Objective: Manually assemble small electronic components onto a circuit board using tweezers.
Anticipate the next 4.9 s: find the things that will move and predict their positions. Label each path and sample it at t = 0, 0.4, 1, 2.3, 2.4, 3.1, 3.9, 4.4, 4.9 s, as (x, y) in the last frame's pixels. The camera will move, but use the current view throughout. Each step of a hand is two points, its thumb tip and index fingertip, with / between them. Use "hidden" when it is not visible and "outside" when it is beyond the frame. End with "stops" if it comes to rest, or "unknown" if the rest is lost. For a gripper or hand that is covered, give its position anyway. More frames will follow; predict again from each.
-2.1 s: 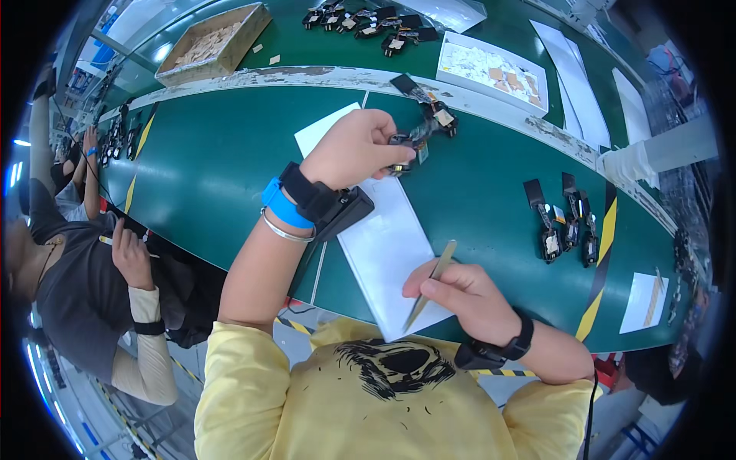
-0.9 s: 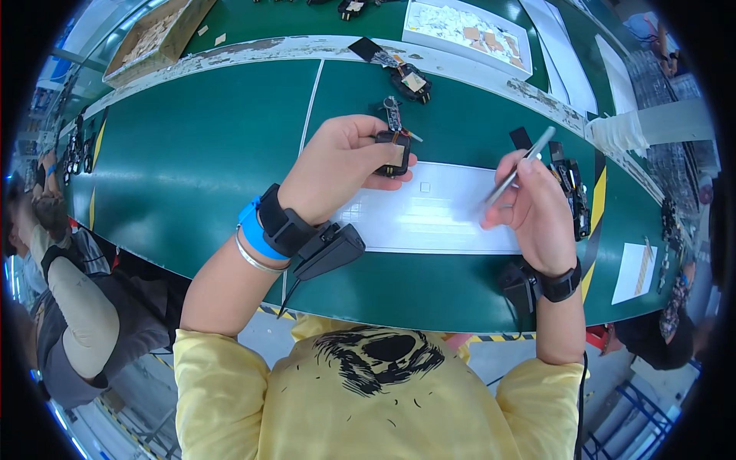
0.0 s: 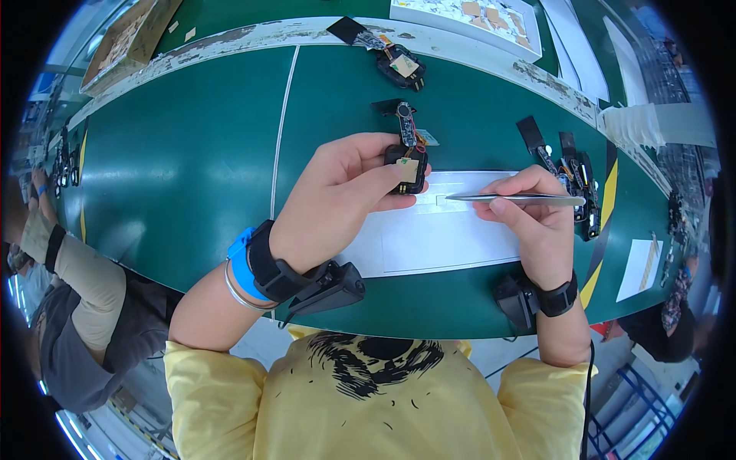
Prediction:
metal tweezers: (514, 199) (529, 197) (539, 248) (515, 278) (514, 278) (513, 273) (519, 267) (586, 237) (551, 276)
black watch case with circuit board: (406, 168) (410, 167) (461, 213) (443, 222) (443, 222) (453, 220) (467, 219) (457, 223) (448, 274)
left hand: (399, 163)/(417, 146) (394, 170)/(419, 142) (446, 229)/(469, 175) (429, 212)/(462, 201) (429, 212)/(463, 198) unknown
right hand: (495, 203)/(504, 191) (513, 202)/(522, 192) (516, 248)/(540, 237) (487, 272)/(507, 266) (487, 271)/(507, 265) (488, 267)/(510, 264) (493, 267)/(518, 265) (560, 226)/(582, 210) (491, 234)/(490, 214)

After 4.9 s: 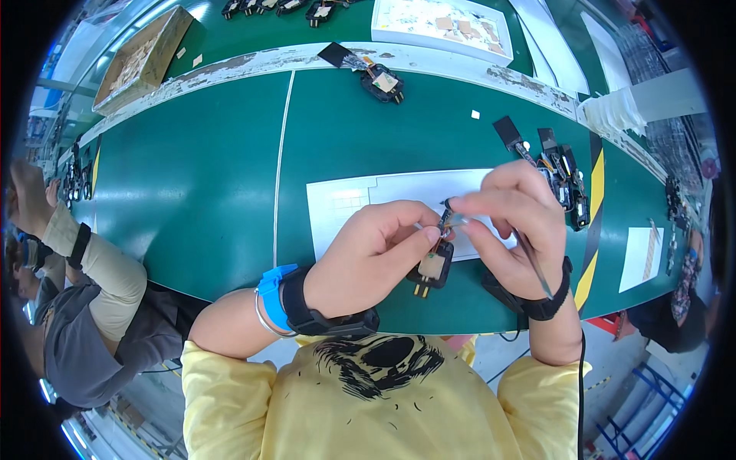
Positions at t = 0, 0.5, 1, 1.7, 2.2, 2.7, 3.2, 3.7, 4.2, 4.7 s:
metal tweezers: (529, 255) (525, 262) (499, 270) (516, 234) (507, 255) (493, 220) (515, 181) (528, 187) (461, 208) (464, 212)
black watch case with circuit board: (431, 262) (412, 243) (402, 227) (424, 240) (444, 231) (433, 226) (338, 180) (172, 107) (161, 154) (161, 154)
left hand: (435, 238)/(449, 233) (429, 213)/(438, 226) (433, 222)/(440, 218) (432, 228)/(441, 215) (433, 241)/(455, 202) (422, 232)/(445, 219) (321, 167)/(338, 159) (185, 109)/(180, 114) (386, 84)/(346, 91) (388, 88)/(374, 86)
right hand: (468, 224)/(461, 202) (459, 235)/(452, 223) (455, 226)/(456, 217) (450, 232)/(452, 212) (455, 228)/(454, 215) (450, 226)/(468, 188) (497, 201)/(486, 184) (527, 179)/(505, 179) (440, 225)/(444, 207) (447, 230)/(449, 212)

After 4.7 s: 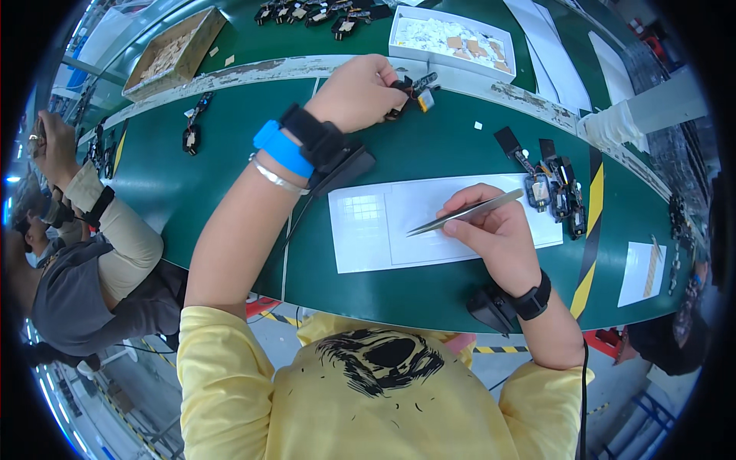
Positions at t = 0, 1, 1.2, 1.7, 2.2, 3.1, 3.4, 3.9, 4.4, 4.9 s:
metal tweezers: (466, 213) (474, 209) (498, 199) (495, 218) (462, 238) (468, 237) (480, 241) (498, 218) (520, 246) (520, 226)
black watch case with circuit board: (397, 98) (387, 161) (416, 179) (431, 193) (429, 191) (431, 195) (432, 196) (430, 198) (420, 244) (419, 234)
left hand: (404, 99)/(393, 97) (392, 159)/(404, 149) (411, 184)/(432, 155) (428, 205)/(449, 166) (423, 199)/(447, 168) (425, 201)/(451, 168) (425, 202)/(450, 167) (424, 202)/(443, 167) (430, 222)/(453, 223) (441, 227)/(446, 235)
right hand: (449, 228)/(452, 212) (464, 211)/(472, 204) (483, 207)/(495, 196) (482, 222)/(498, 210) (456, 239)/(462, 230) (465, 244)/(471, 238) (463, 245)/(471, 238) (501, 222)/(511, 216) (478, 225)/(467, 201) (469, 219)/(472, 207)

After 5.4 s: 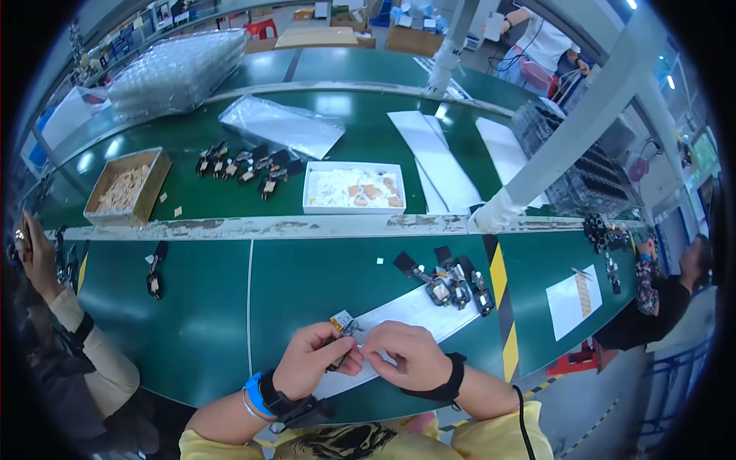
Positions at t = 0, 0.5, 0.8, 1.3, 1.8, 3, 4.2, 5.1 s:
metal tweezers: (389, 358) (391, 361) (410, 324) (405, 344) (401, 348) (383, 359) (395, 362) (399, 327)
black watch case with circuit board: (336, 351) (336, 347) (333, 347) (347, 355) (353, 360) (357, 351) (366, 349) (350, 343)
left hand: (347, 338)/(355, 344) (353, 344)/(360, 341) (350, 344)/(356, 342) (352, 340)/(360, 340) (353, 343)/(364, 340) (349, 347)/(364, 340) (360, 353)/(378, 334) (348, 338)/(364, 336)
right hand: (369, 354)/(365, 349) (369, 346)/(369, 340) (384, 326)/(388, 320) (370, 347)/(368, 336) (364, 345)/(362, 333) (372, 349)/(367, 344) (379, 341)/(373, 336) (379, 339)/(387, 326)

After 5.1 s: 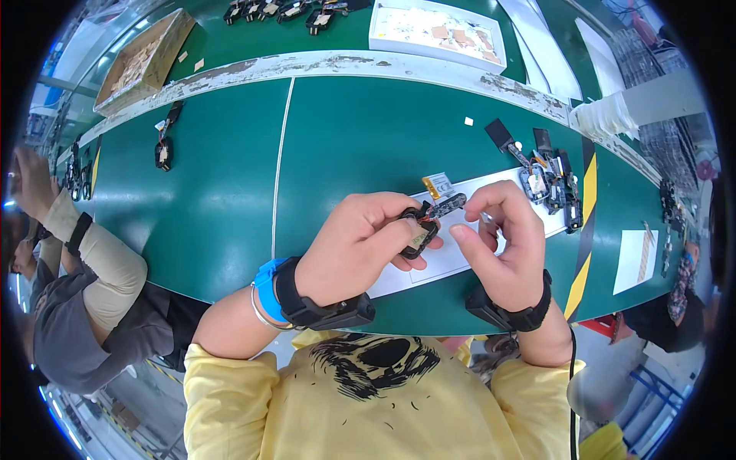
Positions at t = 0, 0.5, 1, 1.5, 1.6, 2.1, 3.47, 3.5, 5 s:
metal tweezers: (489, 222) (534, 180) (528, 150) (464, 214) (468, 218) (452, 194) (471, 212) (471, 213) (502, 220)
black watch case with circuit board: (416, 231) (295, 165) (162, 121) (159, 150) stops
black watch case with circuit board: (534, 183) (527, 177) (521, 172) (432, 225) (429, 217) (388, 188) (401, 170) (400, 170) (435, 208)
left hand: (417, 224)/(437, 224) (289, 156)/(309, 147) (181, 137)/(174, 122) (428, 206)/(445, 197) (418, 200)/(436, 191) (397, 184)/(404, 154) (409, 162)/(419, 163) (410, 162)/(420, 163) (420, 204)/(450, 187)
right hand: (457, 233)/(472, 216) (523, 190)/(534, 178) (523, 170)/(534, 172) (444, 224)/(454, 211) (443, 230)/(449, 217) (449, 210)/(427, 222) (446, 223)/(452, 206) (446, 223)/(453, 206) (480, 223)/(491, 214)

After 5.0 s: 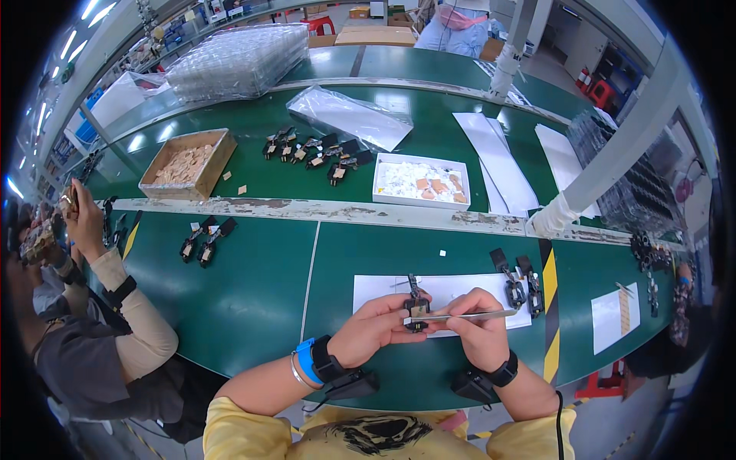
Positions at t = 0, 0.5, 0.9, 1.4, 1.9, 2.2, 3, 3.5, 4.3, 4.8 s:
metal tweezers: (465, 315) (476, 304) (473, 316) (488, 310) (487, 320) (485, 323) (484, 324) (484, 323) (482, 310) (461, 330)
right hand: (449, 319)/(456, 313) (461, 307)/(469, 300) (455, 319)/(465, 311) (474, 314)/(485, 305) (478, 323)/(490, 313) (477, 327)/(489, 317) (476, 328)/(490, 318) (475, 327)/(489, 317) (467, 310)/(472, 304) (447, 328)/(446, 322)

